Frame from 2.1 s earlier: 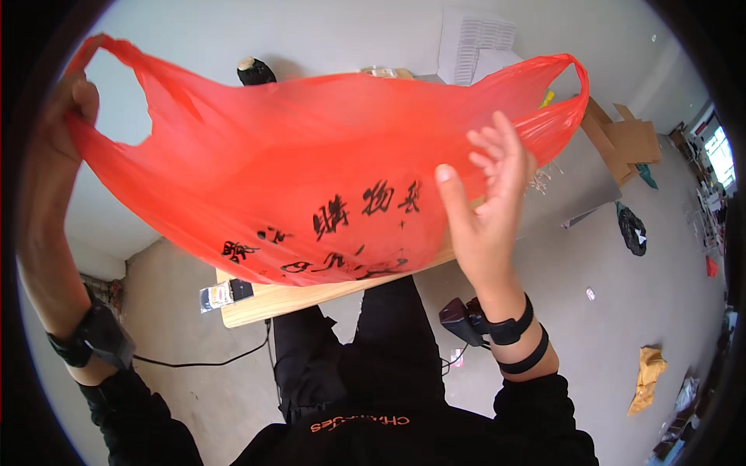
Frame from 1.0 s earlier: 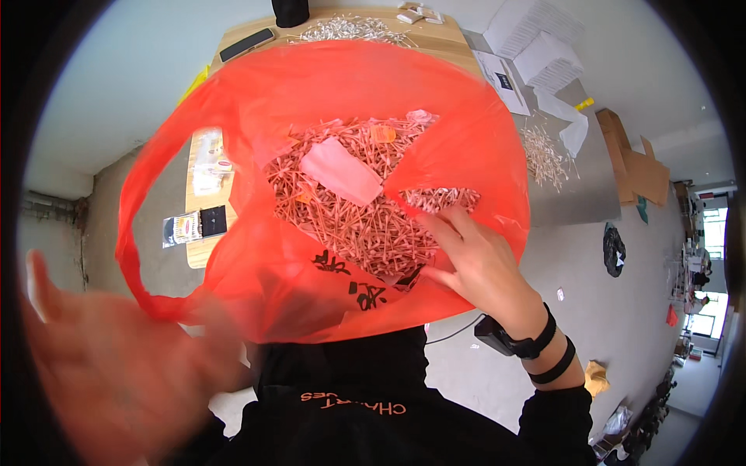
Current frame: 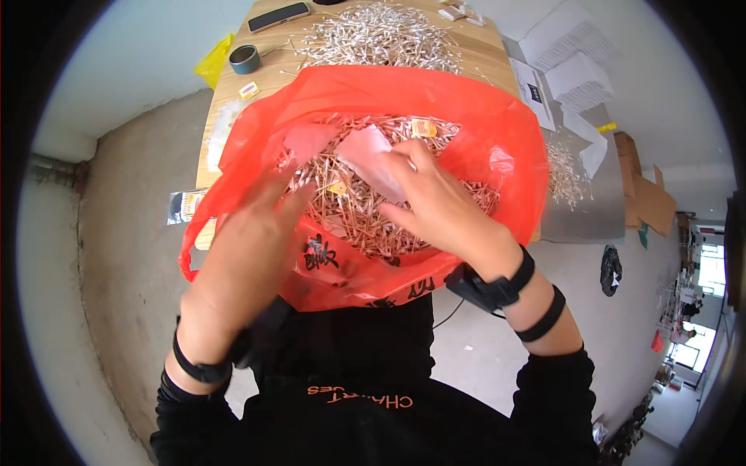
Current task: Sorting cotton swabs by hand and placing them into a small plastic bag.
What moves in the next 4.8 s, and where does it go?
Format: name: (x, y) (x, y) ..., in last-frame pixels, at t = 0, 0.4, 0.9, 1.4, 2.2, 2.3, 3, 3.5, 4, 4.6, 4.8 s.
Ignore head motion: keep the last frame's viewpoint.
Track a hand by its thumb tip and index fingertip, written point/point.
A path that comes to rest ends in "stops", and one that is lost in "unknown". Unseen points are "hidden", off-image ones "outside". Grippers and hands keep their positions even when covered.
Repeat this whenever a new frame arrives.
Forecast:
red plastic shopping bag: (367, 189) (392, 186) (415, 211) (407, 210) (436, 198) (431, 196) (410, 192) (404, 184) (396, 175) (395, 167) (390, 173)
bunch of wooden cotton swabs: (379, 192) (379, 192) (379, 192) (379, 192) (379, 192) (379, 192) (394, 178) (386, 167) (381, 163) (394, 174) (385, 195)
left hand: (296, 232)/(306, 187) (397, 199)/(415, 142) (408, 333)/(440, 298) (362, 250)/(359, 224) (380, 200)/(414, 137) (378, 199)/(408, 147) (366, 178)/(372, 143) (346, 170)/(331, 78) (336, 137)/(306, 53) (344, 117)/(296, 36) (337, 118)/(301, 33)
right hand: (388, 213)/(383, 166) (504, 184)/(500, 175) (510, 225)/(498, 207) (479, 285)/(483, 282) (561, 174)/(545, 180) (550, 174)/(527, 176) (438, 205)/(423, 156) (432, 198)/(419, 154) (428, 186)/(418, 145) (395, 216)/(390, 206) (384, 267)/(370, 252)

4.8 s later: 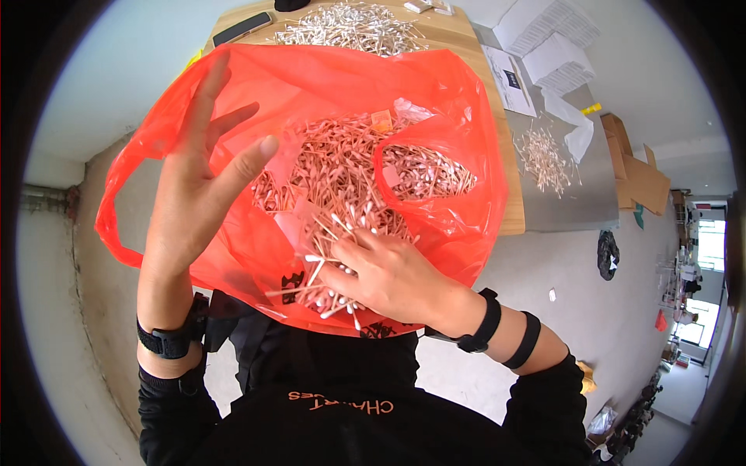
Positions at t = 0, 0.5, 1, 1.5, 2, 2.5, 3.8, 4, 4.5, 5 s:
red plastic shopping bag: (329, 186) (336, 200) (316, 195) (341, 196) (321, 198) (331, 212) (320, 203) (323, 199) stops
bunch of wooden cotton swabs: (347, 204) (360, 208) (340, 202) (343, 189) (342, 180) (340, 189) (336, 197) (354, 188) (370, 184) (342, 194)
left hand: (267, 139)/(228, 58) (269, 172)/(227, 88) (256, 271)/(250, 182) (209, 165)/(198, 134) (299, 321)/(329, 212) (249, 294)/(247, 301) (238, 261)/(232, 260) (237, 256)/(235, 252) stops
right hand: (345, 279)/(329, 265) (430, 294)/(400, 274) (299, 184)/(296, 136) (313, 195)/(298, 174) (413, 241)/(379, 233) (291, 231)/(273, 178) (399, 220)/(363, 174) (323, 200)/(282, 165) (313, 192)/(272, 163) (324, 161)/(290, 142)

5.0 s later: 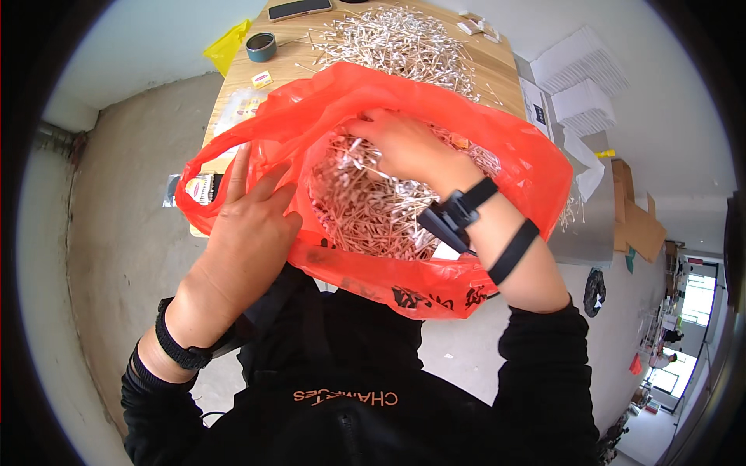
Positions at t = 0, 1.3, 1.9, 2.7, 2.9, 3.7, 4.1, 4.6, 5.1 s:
red plastic shopping bag: (382, 192) (385, 202) (391, 209) (395, 216) (395, 213) (420, 205) (429, 209) (428, 204) (433, 210)
bunch of wooden cotton swabs: (385, 192) (444, 207) (447, 209) (441, 212) (429, 212) (452, 201) (430, 201) (419, 183) (437, 185)
left hand: (278, 231)/(281, 228) (345, 297)/(368, 281) (344, 317)/(361, 302) (337, 329)/(357, 319) (331, 329)/(352, 319) (419, 251)/(469, 218) (356, 187)/(390, 166) (459, 242)/(470, 209) (375, 223)/(394, 204)
right hand: (375, 157)/(346, 131) (514, 249)/(533, 207) (512, 251)/(533, 206) (500, 252)/(516, 204) (481, 242)/(480, 205) (527, 217)/(553, 190) (574, 206)/(568, 195) (533, 224)/(560, 198) (586, 203)/(582, 197)

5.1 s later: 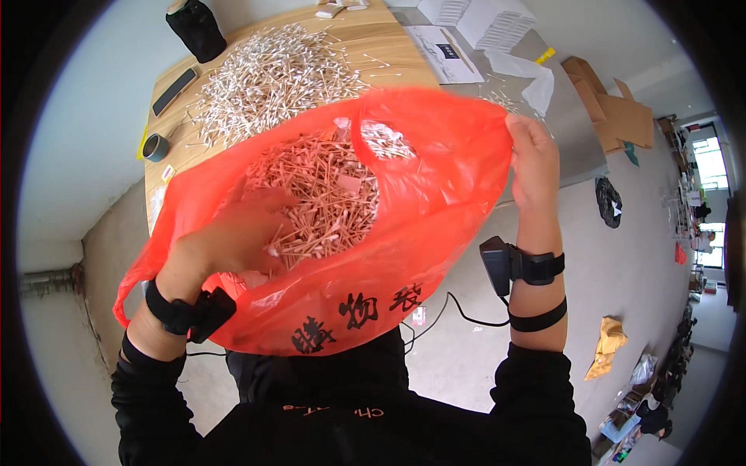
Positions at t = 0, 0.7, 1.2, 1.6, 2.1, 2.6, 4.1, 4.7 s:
red plastic shopping bag: (326, 221) (328, 217) (351, 216) (340, 215) (348, 223) (347, 234) (360, 222) (359, 232)
bunch of wooden cotton swabs: (317, 196) (305, 189) (313, 190) (314, 184) (327, 227) (331, 206) (324, 208) (322, 218)
left hand: (271, 263)/(283, 236) (436, 178)/(434, 153) (414, 214)/(432, 172) (398, 202)/(427, 181) (268, 234)/(306, 212) (308, 277)/(336, 224) (368, 240)/(362, 218) (362, 255)/(383, 243)
right hand: (506, 119)/(499, 115) (476, 176)/(473, 158) (489, 207)/(505, 187) (495, 195)/(505, 173) (500, 169)/(503, 151) (505, 176)/(501, 158) (508, 185)/(488, 165) (522, 208)/(496, 185)

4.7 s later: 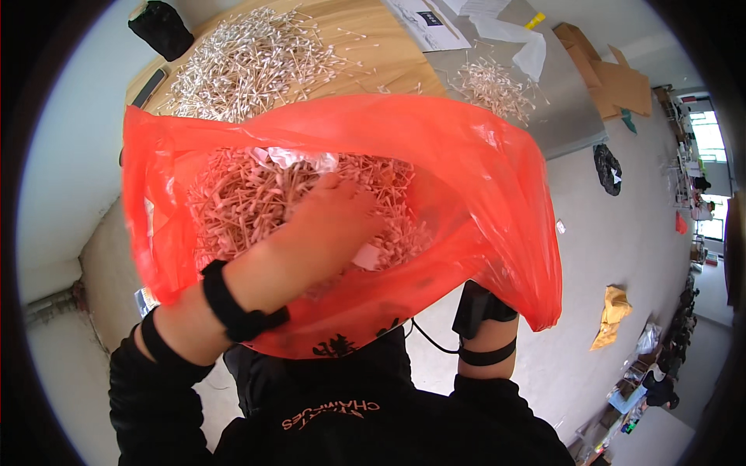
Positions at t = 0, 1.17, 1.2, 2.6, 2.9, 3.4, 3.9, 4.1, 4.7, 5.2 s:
red plastic shopping bag: (338, 219) (306, 205) (305, 207) (289, 242) (279, 223) (267, 212) (276, 203) (294, 191) (292, 194) (293, 186)
bunch of wooden cotton swabs: (297, 207) (280, 218) (280, 218) (309, 212) (309, 181) (312, 155) (313, 158) (325, 162) (312, 178) (309, 162)
left hand: (346, 242)/(367, 228) (318, 368)/(328, 308) (313, 376)/(326, 320) (289, 375)/(294, 365) (286, 371)/(282, 338) (221, 305)/(203, 275) (325, 270)/(346, 239) (311, 250)/(311, 232) (260, 276)/(249, 236) (292, 238)/(293, 223)
right hand: (520, 181)/(489, 157) (410, 267)/(409, 253) (366, 266)/(376, 261) (340, 229)/(328, 174) (337, 171)/(332, 128) (358, 151)/(352, 126) (358, 156)/(347, 138) (367, 166)/(358, 148) (417, 164)/(414, 123) (314, 228)/(305, 226)

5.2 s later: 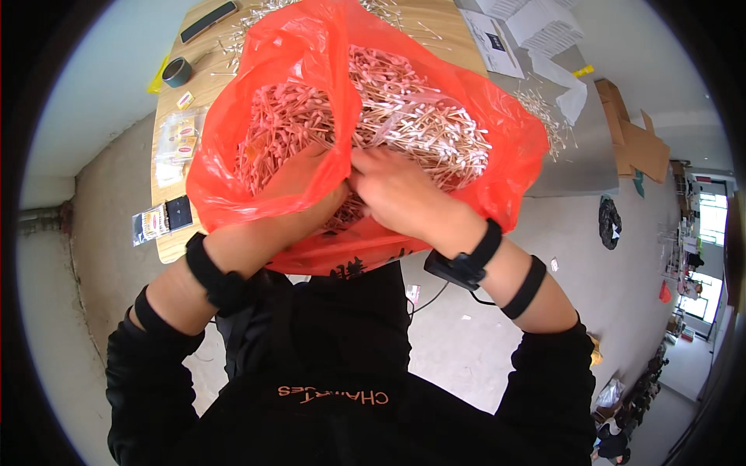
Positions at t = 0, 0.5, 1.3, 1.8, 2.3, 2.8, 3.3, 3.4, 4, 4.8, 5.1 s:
red plastic shopping bag: (356, 146) (352, 152) (341, 163) (341, 169) (340, 162) (339, 172) (351, 184) (351, 183) (337, 175) (352, 167) (295, 161)
bunch of wooden cotton swabs: (379, 128) (374, 145) (363, 150) (361, 152) (359, 148) (372, 158) (389, 164) (390, 163) (377, 164) (368, 164) (261, 209)
left hand: (337, 196)/(340, 183) (297, 216)/(302, 194) (265, 238)/(271, 229) (275, 261)/(269, 250) (282, 256)/(276, 236) (307, 315)/(320, 288) (303, 340)/(316, 330) (305, 342)/(317, 328) (305, 358)/(308, 314) (226, 138)/(237, 120) unknown
right hand: (366, 191)/(356, 186) (435, 178)/(434, 179) (439, 182)/(435, 181) (361, 241)/(342, 207) (357, 232)/(339, 210) (450, 214)/(457, 187) (472, 184)/(486, 164) (478, 181)/(490, 163) (488, 188)/(494, 162) (519, 171)/(519, 154) (662, 132)/(650, 78)

